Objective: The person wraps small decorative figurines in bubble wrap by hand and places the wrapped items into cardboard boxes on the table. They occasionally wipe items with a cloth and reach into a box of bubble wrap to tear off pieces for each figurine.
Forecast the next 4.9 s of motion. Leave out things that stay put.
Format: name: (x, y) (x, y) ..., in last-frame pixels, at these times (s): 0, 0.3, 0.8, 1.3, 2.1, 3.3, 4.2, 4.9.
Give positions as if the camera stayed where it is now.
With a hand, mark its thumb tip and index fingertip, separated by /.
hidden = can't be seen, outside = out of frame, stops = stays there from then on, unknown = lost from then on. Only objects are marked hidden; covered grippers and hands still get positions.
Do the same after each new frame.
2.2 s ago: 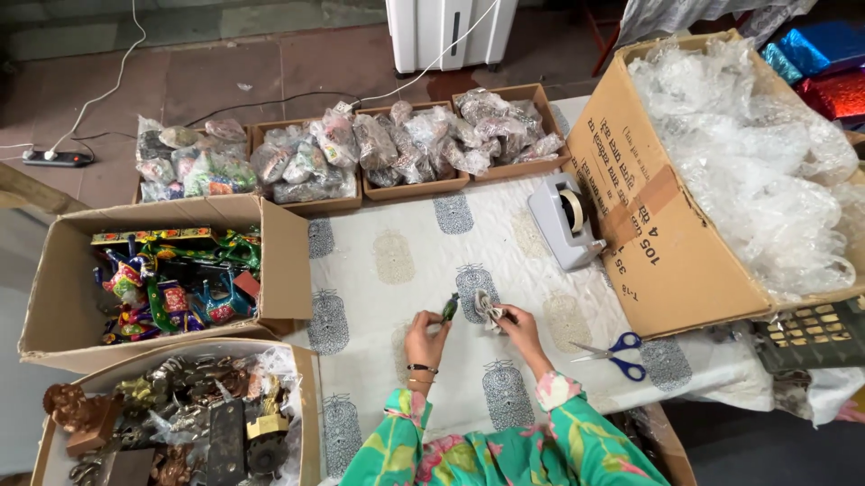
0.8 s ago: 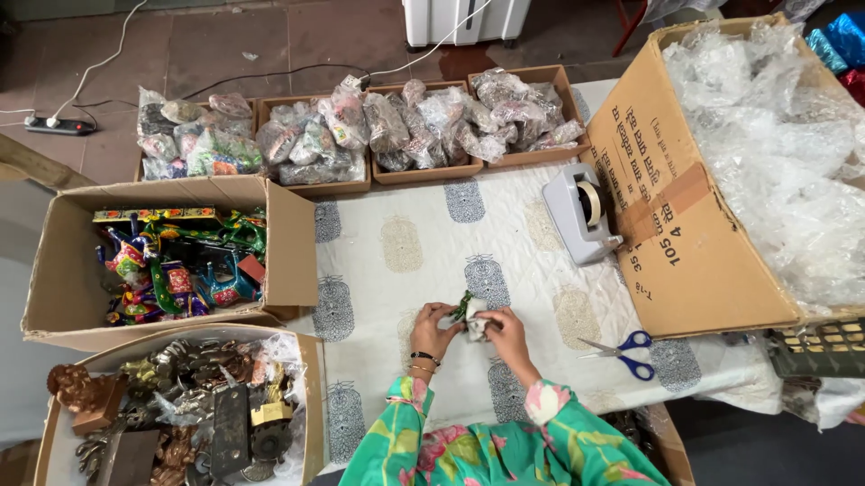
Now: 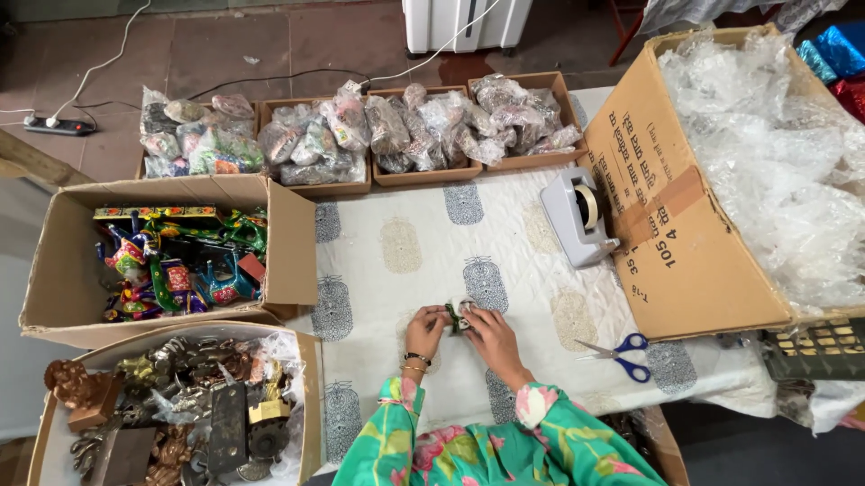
small green painted figurine: (454, 320) (457, 319) (458, 306) (457, 310) (458, 305) (472, 324) (459, 291) (473, 299)
crumpled grey wiping cloth: (468, 315) (471, 314) (474, 303) (475, 304) (467, 282) (316, 303) (336, 275) (336, 275)
left hand: (442, 317)/(449, 317) (440, 309)/(435, 298) (445, 316)/(445, 315) (443, 314)/(443, 313) (444, 312)/(443, 313) (347, 299)/(326, 307) (419, 393)/(416, 372) (420, 404)/(421, 384)
right hand: (465, 334)/(462, 308) (467, 320)/(467, 317) (468, 322)/(477, 303) (479, 317)/(475, 305) (464, 289)/(469, 275) (474, 332)/(472, 326) (454, 303)/(453, 282) (468, 315)/(469, 289)

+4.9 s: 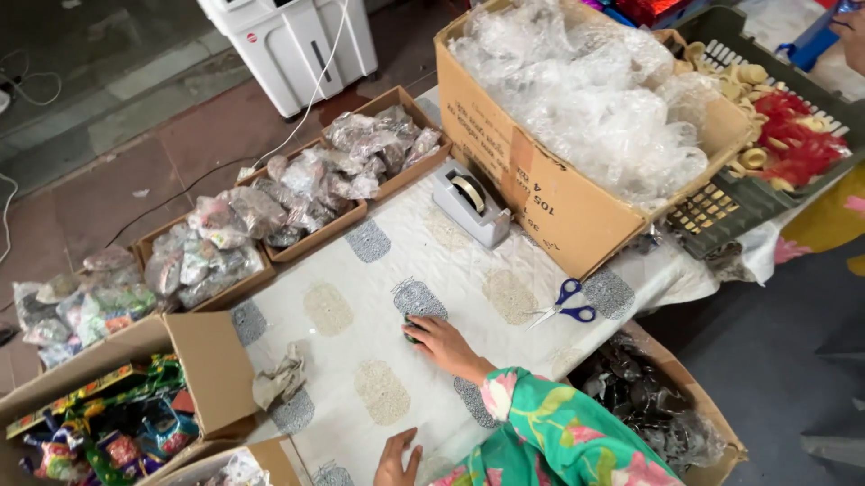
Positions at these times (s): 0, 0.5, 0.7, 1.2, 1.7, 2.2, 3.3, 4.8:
small green painted figurine: (411, 331) (403, 349) (404, 338) stops
large whitish bubble wrap piece: hidden hidden hidden (645, 113) (631, 123) (658, 80) (492, 263) (613, 133)
left hand: (419, 447)/(413, 428) (445, 432)/(431, 408) (443, 416)/(433, 394) (443, 378)/(432, 355) (427, 374)/(418, 359) (455, 339)/(447, 324) (462, 285)/(469, 275) (394, 354)/(390, 347)
right hand: (415, 347)/(403, 324) (415, 373)/(399, 339) (459, 349)/(450, 339) (654, 117)/(652, 107) (631, 122)/(636, 115) (707, 72)/(707, 66) (568, 180)/(568, 129) (629, 162)/(626, 154)

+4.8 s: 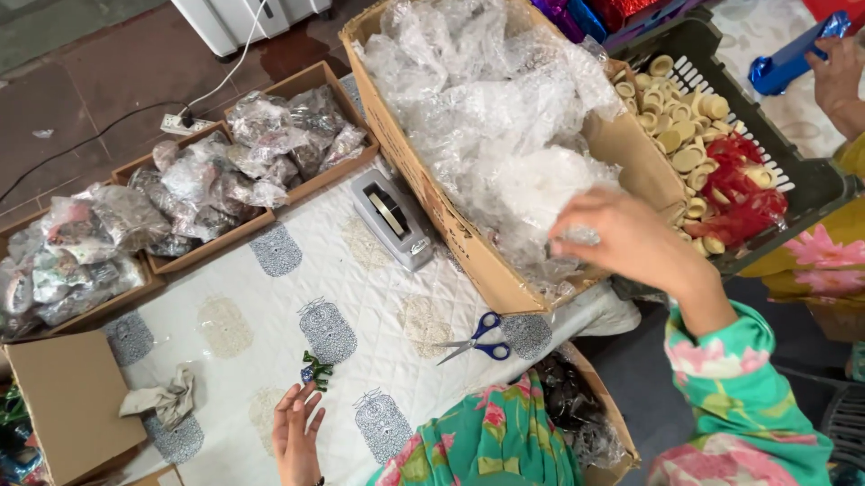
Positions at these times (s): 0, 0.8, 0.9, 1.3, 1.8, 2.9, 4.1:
large whitish bubble wrap piece: (551, 196) (578, 208) stops
small clear bubble wrap sheet: hidden hidden hidden (418, 111) (375, 137) (415, 280) (554, 251)
long clear bubble wrap strip: hidden hidden hidden (551, 89) (551, 89) (617, 95) (621, 91)
left hand: (297, 403)/(298, 388) (354, 310)/(353, 295) (381, 270)/(381, 255) (443, 114)/(435, 98) (356, 110)/(317, 73) (410, 291)/(388, 277) (531, 252)/(529, 249)
right hand: (556, 252)/(555, 238) (488, 220)/(491, 206) (483, 223)/(486, 210) (476, 227)/(474, 209) (472, 163)/(477, 103) (611, 90)/(613, 67) (641, 69)/(610, 63)

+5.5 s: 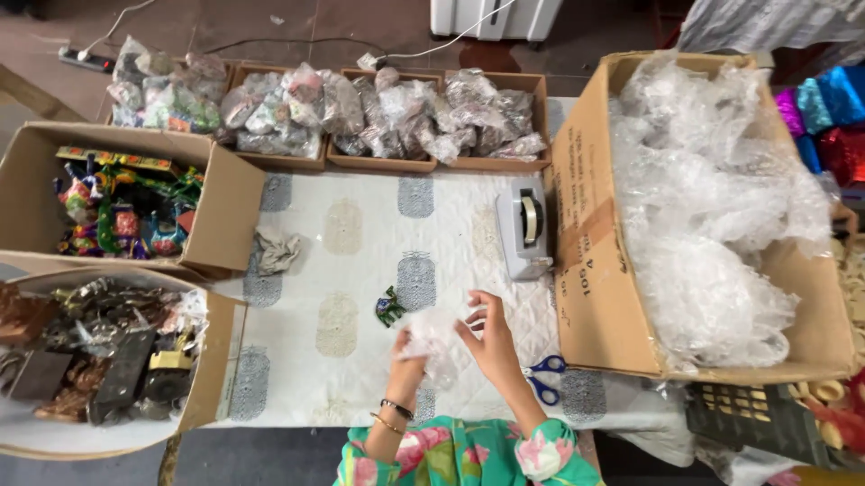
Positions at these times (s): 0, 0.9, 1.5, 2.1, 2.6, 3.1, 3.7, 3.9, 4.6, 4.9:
small clear bubble wrap sheet: (435, 337) (374, 325) (404, 321) (375, 311) (363, 310) (383, 327) (424, 329) (418, 312) (406, 305) (399, 302)
left hand: (430, 346)/(422, 327) (392, 353)/(386, 319) (358, 319)/(359, 318) (369, 332)/(376, 325) (320, 301)/(318, 293) (340, 283)/(345, 279) (403, 326)/(385, 295) (398, 307)/(378, 277) (393, 328)/(388, 317) (388, 320)/(385, 320)
right hand: (456, 325)/(473, 294) (364, 353)/(376, 316) (443, 300)/(440, 296) (364, 344)/(363, 291) (413, 305)/(413, 308) (450, 317)/(449, 313) (461, 333)/(470, 319) (455, 335)/(465, 322) (406, 349)/(398, 334) (401, 353)/(391, 334)

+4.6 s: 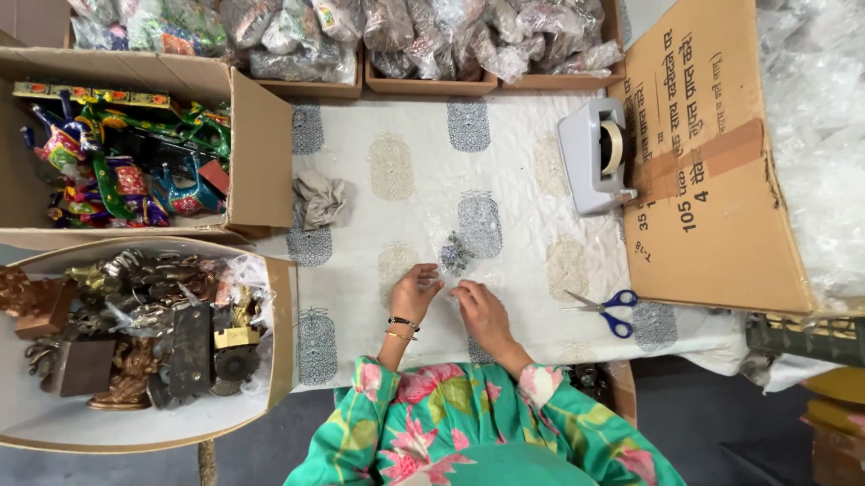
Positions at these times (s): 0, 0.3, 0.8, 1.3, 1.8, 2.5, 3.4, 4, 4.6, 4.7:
small clear bubble wrap sheet: (457, 257) (449, 254) (440, 257) (441, 261) (440, 262) (438, 265) (438, 266) (442, 261) (448, 249) (458, 249)
left hand: (442, 282)/(434, 269) (437, 274)/(434, 274) (414, 255)/(411, 258) (419, 272)/(416, 262) (412, 261)/(406, 262) (430, 279)/(432, 277) (425, 281)/(425, 280) (428, 281)/(430, 282) (391, 268)/(390, 267) (375, 263)/(373, 263)
right hand: (464, 304)/(456, 289) (459, 307)/(449, 289) (459, 309)/(438, 284) (461, 312)/(433, 292) (460, 314)/(436, 290) (430, 291)/(445, 282) (441, 290)/(446, 275) (442, 285)/(444, 280) (460, 279)/(464, 272) (467, 275)/(468, 269)

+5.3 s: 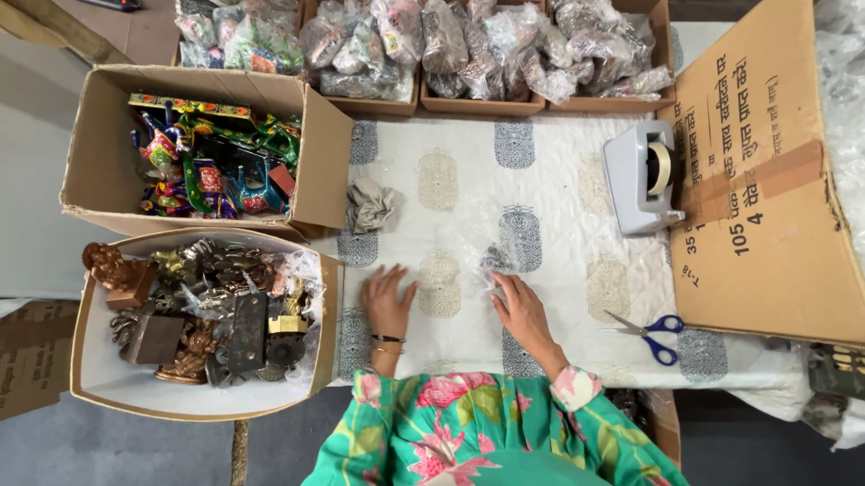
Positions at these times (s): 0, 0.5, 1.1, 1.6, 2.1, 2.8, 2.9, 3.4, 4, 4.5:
small green painted figurine: (495, 261) (495, 261) (495, 261) (495, 261) (495, 261) (495, 261) (495, 261) (550, 268) (522, 276) (487, 273)
small clear bubble wrap sheet: (481, 259) (477, 270) (480, 277) (486, 282) (477, 272) (476, 266) (470, 262) (460, 260) (477, 266) (476, 277)
left hand: (418, 285)/(405, 271) (463, 277)/(450, 256) (466, 288)/(455, 282) (465, 307)/(450, 310) (443, 309)/(439, 304) (459, 313)/(459, 291) (453, 314)/(452, 291) (464, 323)/(457, 285) (508, 340)/(510, 297) (489, 337)/(494, 322)
right hand: (493, 296)/(494, 272) (505, 320)/(501, 285) (480, 338)/(484, 303) (492, 302)/(514, 250) (499, 290)/(512, 222) (502, 289)/(529, 260) (492, 280)/(520, 249) (553, 282)/(557, 264) (532, 286)/(536, 275) (494, 279)/(500, 277)

